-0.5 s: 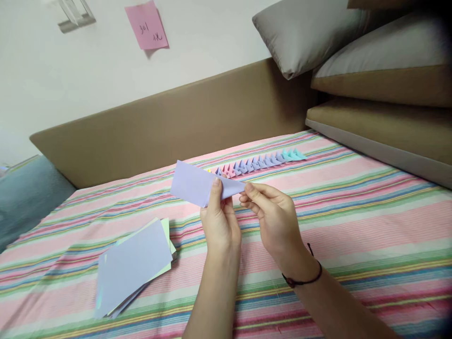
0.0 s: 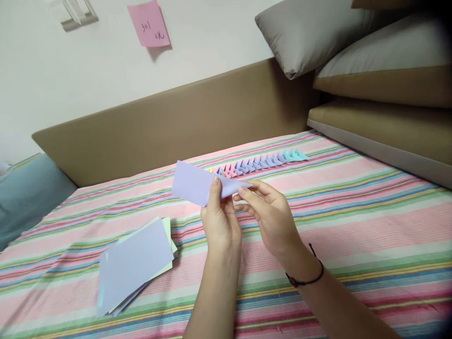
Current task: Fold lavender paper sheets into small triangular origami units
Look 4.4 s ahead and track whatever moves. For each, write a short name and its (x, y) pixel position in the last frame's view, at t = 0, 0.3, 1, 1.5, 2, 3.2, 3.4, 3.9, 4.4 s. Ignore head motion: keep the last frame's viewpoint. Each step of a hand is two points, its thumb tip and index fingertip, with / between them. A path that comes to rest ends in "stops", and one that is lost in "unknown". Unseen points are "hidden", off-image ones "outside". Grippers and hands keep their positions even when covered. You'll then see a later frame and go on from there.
partly folded lavender paper: (203, 186) (205, 182) (207, 180) (204, 178) (198, 180) (203, 177) (221, 176) (233, 173) (235, 173)
left hand: (216, 177)/(218, 178) (224, 178)/(223, 178) (230, 178)/(226, 179) (227, 178)/(223, 180) (222, 179)/(216, 178) (224, 181)/(220, 183) (240, 185)/(238, 187) (244, 188)/(242, 184) (236, 184)/(235, 192)
right hand: (240, 187)/(240, 182) (235, 192)/(237, 185) (236, 193)/(239, 192) (237, 194)/(238, 199) (239, 191)/(236, 196) (249, 188)/(252, 191) (243, 192)/(243, 189) (249, 186)/(251, 188) (250, 186)/(253, 186)

